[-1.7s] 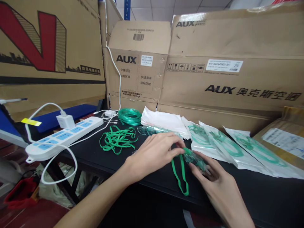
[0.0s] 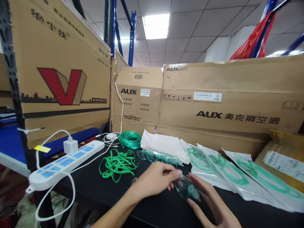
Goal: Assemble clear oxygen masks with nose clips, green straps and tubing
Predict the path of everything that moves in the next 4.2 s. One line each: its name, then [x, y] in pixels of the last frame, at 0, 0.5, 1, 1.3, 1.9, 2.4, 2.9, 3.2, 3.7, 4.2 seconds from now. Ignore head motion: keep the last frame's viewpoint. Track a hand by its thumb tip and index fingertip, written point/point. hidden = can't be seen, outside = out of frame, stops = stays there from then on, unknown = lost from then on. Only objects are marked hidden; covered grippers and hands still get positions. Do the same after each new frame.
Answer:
clear oxygen mask: [187, 189] [192, 192] [188, 192] [189, 193] [193, 193] [192, 192] [195, 193] [195, 194] [191, 199] [193, 193]
metal nose clip: [181, 179] [184, 183] [180, 190] [183, 191] [191, 186] [190, 184] [192, 186] [193, 186] [186, 185] [182, 184]
left hand: [183, 171]/[182, 183] [184, 183]/[185, 187] [177, 191]/[183, 191] [180, 192]/[184, 189] [196, 190]/[191, 192] [192, 188]/[190, 189] [193, 189]/[191, 192] [195, 192]/[192, 191] [191, 191]/[193, 184] [187, 192]/[191, 178]

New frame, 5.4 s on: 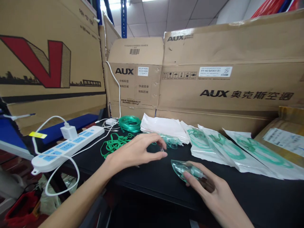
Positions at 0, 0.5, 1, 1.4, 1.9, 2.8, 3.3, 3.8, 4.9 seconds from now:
clear oxygen mask: [187, 171] [186, 171] [197, 128] [181, 138] [176, 142] hidden hidden hidden hidden
metal nose clip: [162, 150] [138, 161] hidden hidden hidden hidden hidden hidden hidden
white and clear packaging pouch: [201, 142] [201, 142] [201, 142] [201, 142] [201, 142] [207, 145] [218, 134] [196, 103] [194, 127]
coil of green tubing: [201, 141] [201, 141] [201, 141] [201, 141] [201, 141] [210, 143] [226, 135] [207, 96] [201, 123]
clear oxygen mask: hidden hidden hidden hidden hidden [199, 137] [211, 129] [190, 97] [189, 121]
green elastic strap: hidden hidden hidden hidden hidden [197, 133] [208, 125] [187, 95] [182, 117]
left hand: [166, 156]/[167, 150] [142, 168]/[145, 156] [168, 137]/[169, 133] [170, 140]/[171, 136] [169, 139]/[171, 137] [193, 134]/[189, 130] [207, 112]/[202, 111] [182, 91]/[179, 95] [169, 103]/[166, 110]
right hand: [184, 171]/[183, 166] [182, 172]/[180, 164] [192, 131]/[192, 124] [180, 137]/[179, 133] [180, 144]/[179, 138] [210, 140]/[210, 136] [222, 134]/[225, 130] [218, 119]/[209, 119] [203, 117]/[196, 118]

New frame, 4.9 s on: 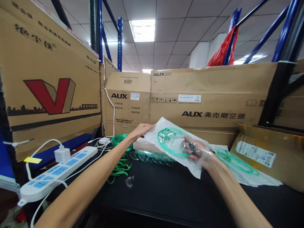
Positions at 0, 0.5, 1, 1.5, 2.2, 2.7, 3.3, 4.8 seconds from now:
white and clear packaging pouch: [175, 144] [154, 141] [158, 145] [158, 145] [156, 144] stops
coil of green tubing: [174, 142] [212, 152] [225, 158] [179, 170] [168, 186] [164, 185] [166, 184] hidden
clear oxygen mask: [172, 139] [209, 146] [222, 149] [166, 164] [161, 174] [158, 184] [157, 188] [147, 173]
green elastic strap: [166, 136] [198, 145] [206, 152] [164, 172] [157, 176] [156, 184] [159, 188] [151, 183]
left hand: [155, 124]/[153, 129] [138, 133]/[136, 131] [152, 144]/[153, 140] [158, 147]/[158, 144] [166, 158]/[164, 159] [165, 171]/[162, 175] [163, 175]/[160, 185] [161, 158]/[161, 157]
right hand: [182, 135]/[177, 136] [223, 139]/[226, 147] [243, 140]/[246, 154] [180, 151]/[183, 163] [173, 165]/[172, 165] [170, 179]/[163, 180] [172, 182]/[166, 175] unknown

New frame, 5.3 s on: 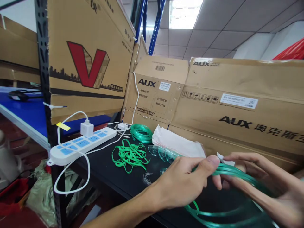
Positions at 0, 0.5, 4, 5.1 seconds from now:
coil of green tubing: [230, 196] [160, 112] hidden hidden
clear oxygen mask: [164, 172] [164, 172] [185, 195] [208, 197]
green elastic strap: [192, 208] [192, 208] [203, 210] [203, 190]
left hand: [217, 156]/[219, 189] [164, 108]/[157, 115] [185, 193]/[200, 188] [187, 179]/[186, 182]
right hand: [226, 178]/[229, 161] [238, 202]/[232, 185] [220, 191]/[205, 180] unknown

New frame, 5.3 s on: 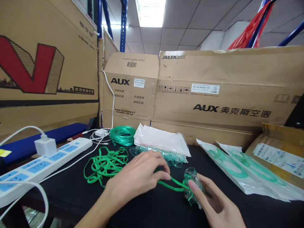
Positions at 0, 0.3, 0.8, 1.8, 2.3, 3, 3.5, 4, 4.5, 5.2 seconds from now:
clear oxygen mask: [193, 184] [192, 183] [206, 185] [197, 186] [191, 185] [204, 186] [190, 189] [202, 186] [195, 187] [185, 188]
green elastic strap: [175, 185] [177, 206] [178, 213] [170, 215] [170, 221] [175, 214] [183, 226] [167, 171] [120, 153] hidden
left hand: [171, 177]/[170, 175] [186, 192]/[181, 189] [168, 174]/[166, 180] [176, 184]/[171, 188] [184, 184]/[178, 185] [171, 178]/[169, 183] [170, 198]/[180, 194] [157, 159]/[157, 160] [134, 152]/[132, 147] [179, 179]/[176, 189]
right hand: [189, 180]/[188, 174] [188, 181]/[190, 176] [200, 181]/[203, 175] [196, 182]/[199, 178] [189, 188]/[191, 178] [203, 183]/[210, 179] [189, 184]/[191, 179] [207, 183]/[207, 178] [194, 184]/[194, 175] [187, 191]/[184, 182]

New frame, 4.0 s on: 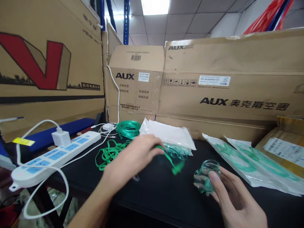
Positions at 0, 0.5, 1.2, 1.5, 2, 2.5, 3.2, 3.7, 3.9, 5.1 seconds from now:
clear oxygen mask: [207, 177] [200, 177] [190, 177] [190, 177] [193, 179] [194, 182] [198, 181] [195, 181] [195, 180] [193, 179]
green elastic strap: [172, 161] [127, 145] hidden hidden hidden hidden hidden hidden hidden hidden
metal nose clip: hidden hidden [183, 170] [184, 172] [190, 173] [191, 176] [193, 174] [190, 173] [191, 173] [183, 172]
left hand: [163, 151]/[163, 151] [140, 144]/[139, 140] [184, 169]/[180, 178] [184, 171]/[187, 175] [188, 172]/[189, 173] [193, 178]/[192, 179] [196, 179]/[192, 181] [192, 176]/[191, 181] [192, 176]/[191, 182] [188, 182]/[190, 169]
right hand: [212, 173]/[212, 169] [199, 174]/[199, 166] [192, 180]/[189, 173] [191, 181]/[189, 171] [193, 177]/[190, 168] [192, 177]/[189, 170] [194, 176]/[192, 169] [192, 178]/[188, 170] [191, 178]/[187, 170] [191, 177]/[189, 169]

